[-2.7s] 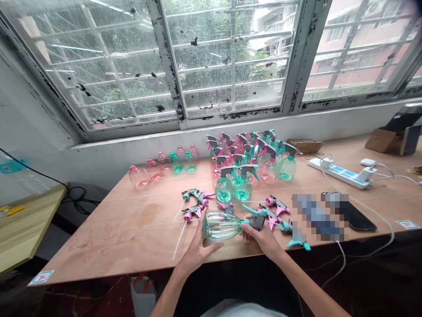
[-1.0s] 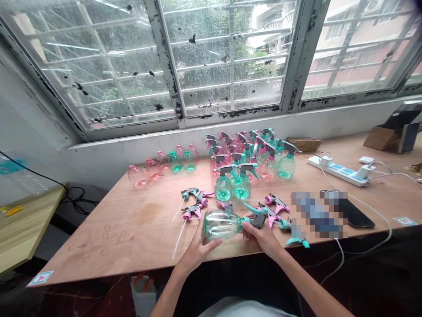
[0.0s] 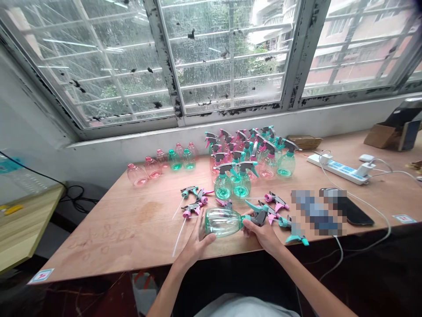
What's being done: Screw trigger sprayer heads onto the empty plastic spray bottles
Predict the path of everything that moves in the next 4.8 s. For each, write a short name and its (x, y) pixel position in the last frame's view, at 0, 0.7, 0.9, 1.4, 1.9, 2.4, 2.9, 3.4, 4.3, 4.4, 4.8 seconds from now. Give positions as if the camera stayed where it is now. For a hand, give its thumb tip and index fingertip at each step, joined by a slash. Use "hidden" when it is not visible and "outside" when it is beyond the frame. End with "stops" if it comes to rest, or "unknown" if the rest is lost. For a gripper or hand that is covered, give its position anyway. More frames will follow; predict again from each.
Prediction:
clear green plastic bottle: (222, 222) (220, 222) (220, 222) (218, 224) (218, 224) (217, 226) (219, 228) (220, 229) (266, 185) (272, 180) (272, 178)
teal and grey trigger sprayer head: (258, 216) (256, 217) (255, 216) (253, 221) (251, 223) (252, 228) (252, 221) (252, 219) (310, 179) (305, 173) (286, 164)
left hand: (219, 232)/(207, 204) (220, 233)/(209, 205) (221, 235)/(205, 204) (220, 235)/(205, 205) (217, 233)/(207, 206) (214, 230)/(207, 206) (218, 237)/(208, 210) (221, 241)/(208, 212) (225, 241)/(214, 211) stops
right hand: (243, 219)/(245, 222) (240, 222)/(243, 223) (241, 221)/(244, 223) (238, 228)/(242, 233) (237, 230)/(241, 230) (236, 234)/(238, 227) (238, 226)/(248, 241) (238, 223)/(253, 238) (286, 187)/(295, 191) (288, 178)/(299, 178) (278, 171)/(287, 172)

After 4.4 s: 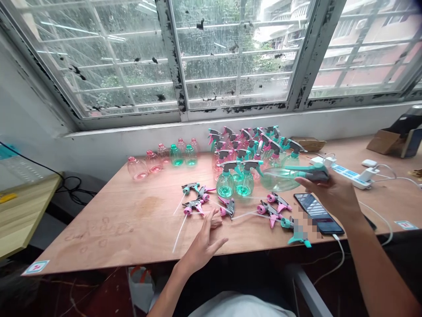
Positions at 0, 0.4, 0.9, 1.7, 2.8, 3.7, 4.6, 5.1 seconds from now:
clear green plastic bottle: (277, 180) (276, 178) (265, 180) (261, 181) stops
teal and grey trigger sprayer head: (313, 174) (292, 164) (277, 163) (266, 160) stops
clear green plastic bottle: (191, 156) (191, 156) (191, 156) (191, 156) (191, 156) (190, 153) (189, 214) (219, 240)
teal and grey trigger sprayer head: (297, 230) (297, 230) (297, 230) (297, 230) (297, 230) (297, 230) (300, 232) (290, 241)
left hand: (226, 239)/(216, 208) (225, 238)/(215, 208) (225, 238)/(215, 208) (225, 238)/(215, 208) (224, 237)/(221, 213) (197, 151)/(192, 148) (189, 220)/(177, 195) (216, 252)/(226, 231)
right hand: (295, 179)/(305, 179) (283, 171)/(292, 172) (270, 169)/(277, 170) (260, 165)/(273, 170) (269, 173)/(276, 168) (293, 252)/(294, 223) (306, 246)/(298, 231) (301, 253)/(290, 239)

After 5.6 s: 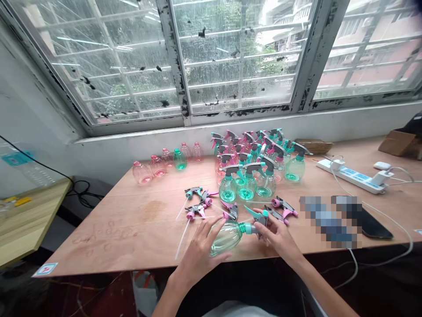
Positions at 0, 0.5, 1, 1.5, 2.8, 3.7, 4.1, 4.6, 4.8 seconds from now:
left hand: (230, 254)/(228, 220) (227, 246)/(217, 219) (217, 236)/(217, 216) (229, 258)/(216, 214) (224, 247)/(214, 215) (224, 244)/(209, 210) stops
right hand: (255, 224)/(253, 215) (245, 245)/(244, 231) (248, 234)/(250, 230) (252, 229)/(252, 227) (249, 233)/(250, 229) stops

